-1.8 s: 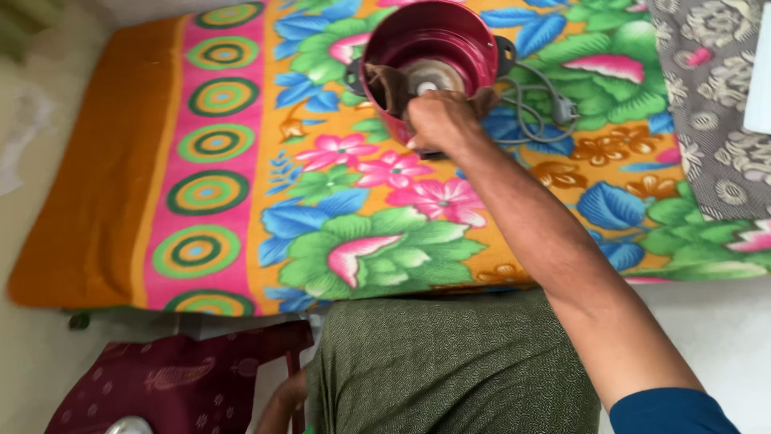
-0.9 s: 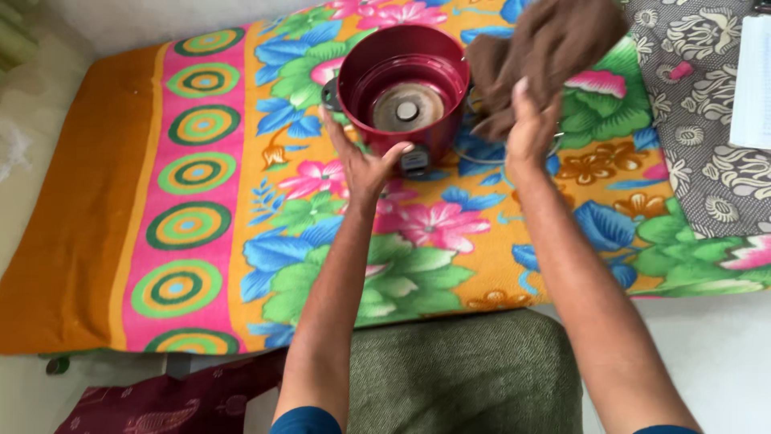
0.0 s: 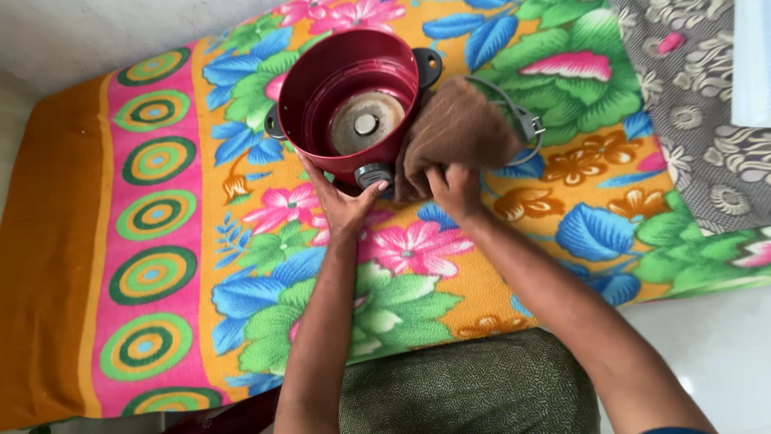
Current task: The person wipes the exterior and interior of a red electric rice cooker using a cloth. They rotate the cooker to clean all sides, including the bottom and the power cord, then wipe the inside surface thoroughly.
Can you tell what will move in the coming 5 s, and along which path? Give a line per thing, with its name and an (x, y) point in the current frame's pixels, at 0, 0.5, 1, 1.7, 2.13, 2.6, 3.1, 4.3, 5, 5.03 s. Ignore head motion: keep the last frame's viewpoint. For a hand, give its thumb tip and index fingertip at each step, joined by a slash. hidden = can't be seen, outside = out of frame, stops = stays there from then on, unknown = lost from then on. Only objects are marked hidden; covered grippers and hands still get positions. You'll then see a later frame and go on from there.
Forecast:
red electric rice cooker: (353, 108) (326, 92) (306, 96) (280, 108) (276, 109) (280, 110) (255, 99) (265, 107) stops
brown cloth: (458, 130) (426, 109) (346, 141) (340, 89) (384, 57) (363, 64) (346, 86) (337, 95) (337, 79) (330, 80)
left hand: (385, 186)/(297, 153) (350, 151)/(288, 130) (323, 137)/(299, 149) (292, 122)/(283, 149) (289, 112)/(268, 104) (284, 117)/(259, 156) (292, 109)/(284, 137) (291, 118)/(307, 129) (304, 124)/(317, 146) (306, 123)/(318, 148)
right hand: (429, 169)/(432, 172) (405, 126)/(400, 113) (354, 180)/(353, 131) (348, 147)/(335, 126) (381, 82)/(380, 87) (374, 96)/(363, 76) (332, 140)/(328, 114) (332, 140)/(330, 99) (331, 118)/(329, 78) (328, 124)/(325, 83)

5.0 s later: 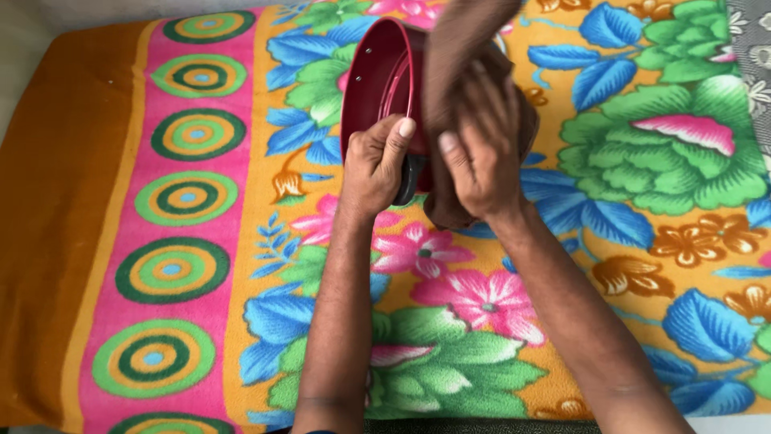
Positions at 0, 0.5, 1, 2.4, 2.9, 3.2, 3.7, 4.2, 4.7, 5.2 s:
red electric rice cooker: (410, 106) (421, 101) (413, 103) (417, 105) (418, 102) (417, 106) (432, 103) (456, 114) (470, 101) (469, 104)
brown cloth: (460, 78) (457, 92) (443, 93) (459, 89) (471, 89) (454, 96) (479, 111) (524, 98) (633, 145) (754, 122)
left hand: (407, 123)/(405, 154) (423, 123)/(426, 132) (417, 118)/(421, 132) (407, 117)/(410, 138) (412, 118)/(412, 140) (426, 130)/(419, 148) (459, 174)/(444, 157) (499, 218)/(484, 179) (448, 124)/(424, 93) (432, 122)/(408, 94)
right hand: (444, 132)/(448, 80) (477, 134)/(483, 89) (445, 154)/(450, 100) (458, 133)/(468, 82) (477, 119)/(476, 77) (474, 116)/(468, 82) (514, 101)/(508, 61) (566, 83)/(560, 62) (688, 87)/(699, 70) (532, 183)/(545, 153)

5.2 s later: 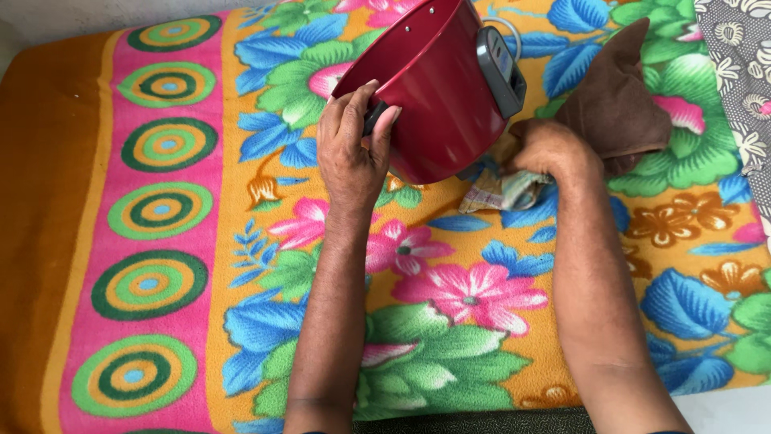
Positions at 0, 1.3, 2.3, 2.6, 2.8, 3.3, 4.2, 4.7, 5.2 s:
red electric rice cooker: (434, 90) (385, 60) (460, 93) (448, 92) (435, 104) (437, 91) (425, 74) (424, 74) (428, 79)
yellow multicolored checked cloth: (506, 183) (455, 42) hidden hidden (504, 52) (494, 55) (532, 79) (515, 122) (607, 46)
left hand: (398, 111)/(372, 84) (364, 123)/(346, 123) (428, 158)/(355, 82) (456, 183)/(361, 89) (465, 165)/(352, 98) (449, 135)/(361, 77) (416, 102)/(345, 63) stops
right hand: (508, 167)/(520, 136) (387, 138)/(404, 76) (529, 83)/(524, 100) (548, 80)/(533, 108) (571, 52)/(532, 63) (452, 89)/(475, 42) (410, 155)/(435, 96) (409, 198)/(448, 118) (467, 94)/(499, 39)

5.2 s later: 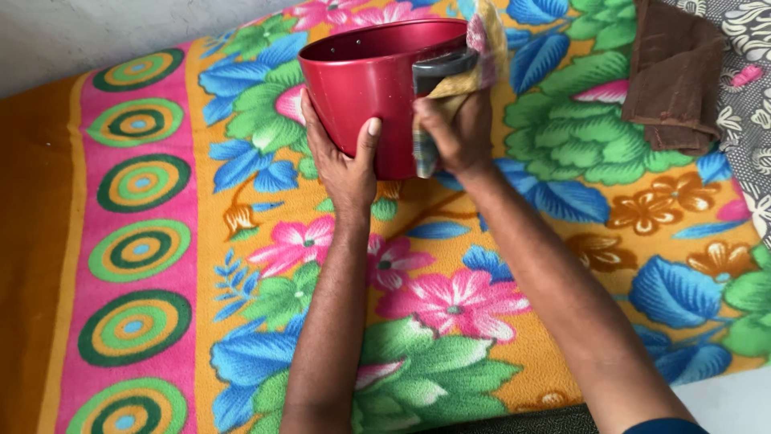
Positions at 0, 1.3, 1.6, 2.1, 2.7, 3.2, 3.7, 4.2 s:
yellow multicolored checked cloth: (460, 82) (427, 121) (430, 101) (430, 111) (438, 152) (419, 96) (405, 87) (417, 129)
left hand: (378, 124)/(304, 95) (385, 122)/(307, 96) (390, 124)/(308, 98) (389, 125)/(307, 99) (394, 129)/(310, 104) (394, 127)/(309, 105) (399, 129)/(313, 109) (405, 146)/(322, 111)
right hand: (425, 110)/(452, 55) (405, 164)/(425, 97) (415, 130)/(428, 96) (435, 120)/(430, 103) (448, 154)/(438, 141) (430, 98)/(430, 78) (431, 92)/(419, 67) (415, 142)/(421, 128)

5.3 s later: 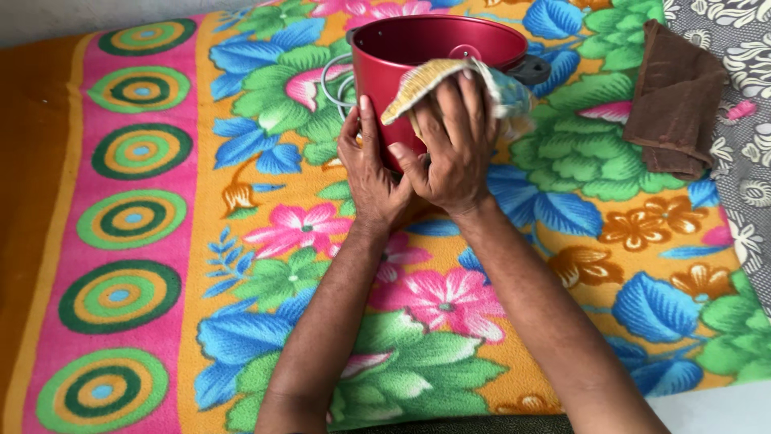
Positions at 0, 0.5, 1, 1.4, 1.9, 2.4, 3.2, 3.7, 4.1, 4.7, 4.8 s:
red electric rice cooker: (431, 90) (457, 84) (420, 72) (446, 79) (426, 82) (432, 84) (420, 93) (454, 116) (454, 120) (462, 127) (462, 125)
yellow multicolored checked cloth: (455, 84) (484, 136) (460, 35) (466, 106) (457, 68) (463, 79) (463, 165) (507, 73) (424, 117) (447, 197) (430, 175)
left hand: (427, 154)/(359, 99) (446, 179)/(398, 96) (448, 146)/(365, 77) (454, 165)/(385, 88) (452, 156)/(382, 88) (460, 165)/(385, 88) (376, 145)/(334, 103) (427, 181)/(369, 112) (428, 181)/(370, 108) (418, 186)/(374, 110) (417, 183)/(374, 110)
right hand: (399, 141)/(421, 94) (424, 190)/(419, 168) (425, 102)/(430, 55) (444, 156)/(431, 131) (432, 119)/(423, 87) (448, 123)/(442, 100) (441, 177)/(468, 166) (490, 80)/(488, 48) (450, 114)/(427, 98) (456, 183)/(460, 181) (443, 164)/(443, 164)

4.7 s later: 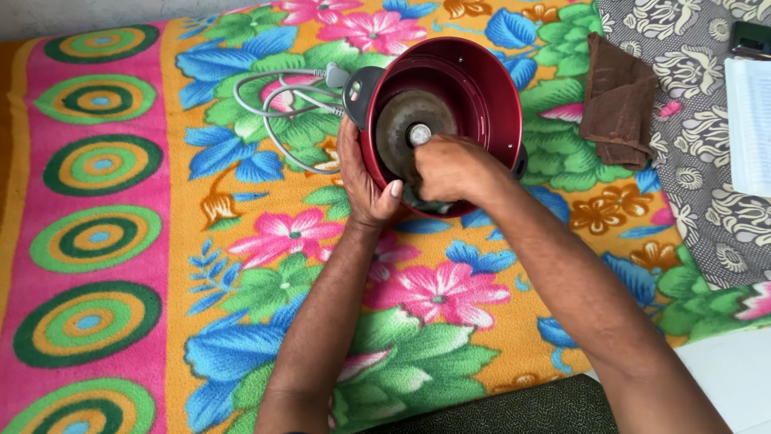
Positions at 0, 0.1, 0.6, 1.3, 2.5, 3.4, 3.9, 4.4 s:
red electric rice cooker: (441, 125) (439, 123) (446, 116) (448, 115) (432, 113) (437, 117) (441, 127) (425, 123)
yellow multicolored checked cloth: (419, 195) (405, 174) (381, 53) (351, 82) (446, 126) (401, 186) (426, 46) (410, 207)
left hand: (404, 182)/(353, 112) (402, 180)/(352, 112) (399, 179)/(351, 110) (409, 171)/(363, 113) (401, 164)/(348, 103) (385, 171)/(348, 104) (388, 176)/(344, 110) (367, 178)/(332, 111)
right hand: (428, 181)/(430, 179) (417, 163)/(416, 163) (373, 91)/(403, 46) (347, 87)/(355, 43) (455, 146)/(446, 142) (406, 206)/(435, 225) (424, 40)/(412, 35) (434, 204)/(433, 213)

